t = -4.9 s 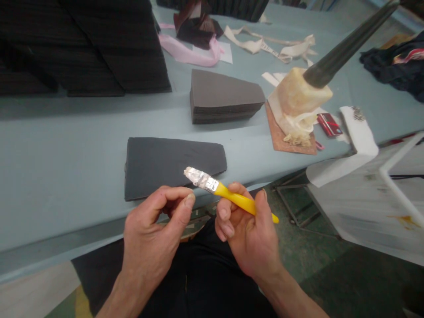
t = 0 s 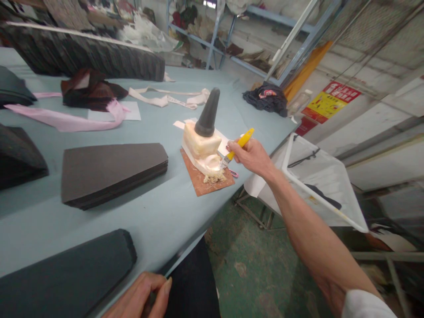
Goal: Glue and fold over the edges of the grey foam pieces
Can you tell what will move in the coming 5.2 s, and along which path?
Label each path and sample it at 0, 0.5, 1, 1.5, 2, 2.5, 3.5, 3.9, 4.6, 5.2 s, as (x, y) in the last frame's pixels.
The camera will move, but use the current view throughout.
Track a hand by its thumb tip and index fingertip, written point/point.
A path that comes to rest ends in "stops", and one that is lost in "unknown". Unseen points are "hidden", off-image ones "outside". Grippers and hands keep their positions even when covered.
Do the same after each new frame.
yellow-handled glue brush: (237, 147) (242, 146) (247, 145) (161, 148) (96, 151) (127, 112) (61, 112) (68, 114) (67, 109) (65, 113)

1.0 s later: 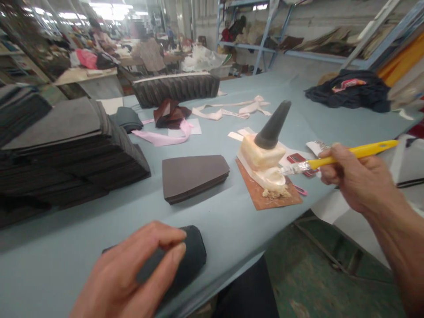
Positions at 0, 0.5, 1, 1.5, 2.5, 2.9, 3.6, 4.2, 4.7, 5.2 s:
yellow-handled glue brush: (335, 159) (238, 162) (196, 165) (210, 131) (169, 135) (171, 136) (172, 132) (170, 135) (169, 136) (181, 134)
right hand: (327, 143)/(318, 157) (236, 149)/(232, 160) (184, 160)/(194, 168) (201, 123)/(207, 135) (154, 136)/(168, 145) (156, 138)/(167, 145) (156, 138)/(166, 142) (154, 143)/(165, 144) (154, 143)/(165, 146) (165, 142)/(176, 145)

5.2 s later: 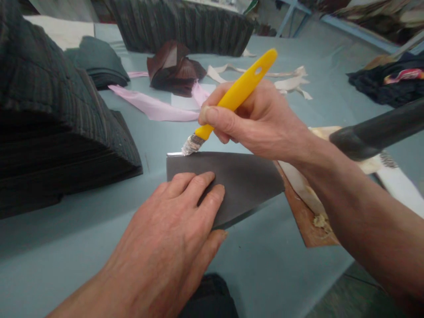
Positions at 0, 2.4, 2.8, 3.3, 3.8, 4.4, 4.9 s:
yellow-handled glue brush: (229, 102) (330, 99) (295, 110) (313, 117) (338, 121) (292, 112) (339, 121)
right hand: (184, 119)/(204, 129) (305, 95)/(288, 120) (271, 107)/(271, 133) (292, 114)/(284, 135) (316, 119)/(309, 138) (269, 104)/(265, 132) (307, 122)/(311, 141)

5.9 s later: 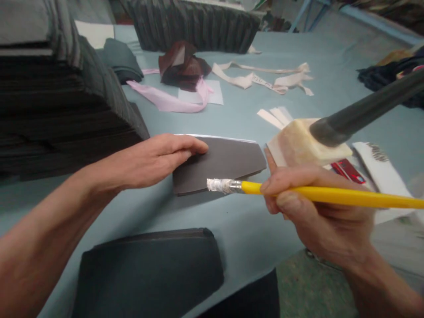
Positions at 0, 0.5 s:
yellow-handled glue brush: (305, 193) (232, 214)
right hand: (266, 194)/(257, 195) (201, 220)/(198, 222)

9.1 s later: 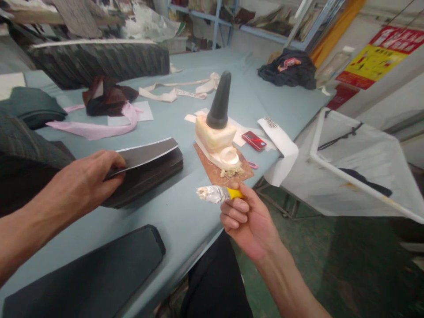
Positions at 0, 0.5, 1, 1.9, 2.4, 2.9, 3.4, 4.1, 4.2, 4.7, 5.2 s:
yellow-handled glue brush: (233, 194) (245, 212) hidden hidden hidden hidden (159, 243) (150, 250) (149, 251) (149, 249) (152, 243)
grey tapered foam piece: (140, 155) (102, 198) (10, 300) hidden hidden hidden outside (96, 290) (96, 289) (89, 297) (92, 294)
right hand: (233, 189)/(238, 197) (250, 201)/(246, 203) unknown

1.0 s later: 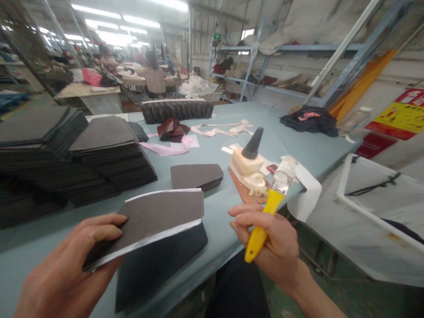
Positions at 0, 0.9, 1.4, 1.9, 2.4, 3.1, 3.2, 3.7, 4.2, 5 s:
yellow-handled glue brush: (269, 210) (241, 276) (252, 244) (259, 222) (221, 213) (208, 223) (208, 223) (210, 220) (210, 218) (212, 216)
grey tapered foam piece: (152, 220) (108, 307) (121, 272) (131, 248) (159, 240) (168, 245) stops
left hand: (115, 247)/(115, 236) outside outside (88, 294)/(84, 290) (118, 269)/(114, 265) (130, 270)/(129, 259) (131, 269)/(128, 259) (131, 273)/(127, 258) (130, 267)/(127, 259) (131, 266)/(129, 259)
right hand: (233, 222)/(235, 225) (181, 298)/outside unknown

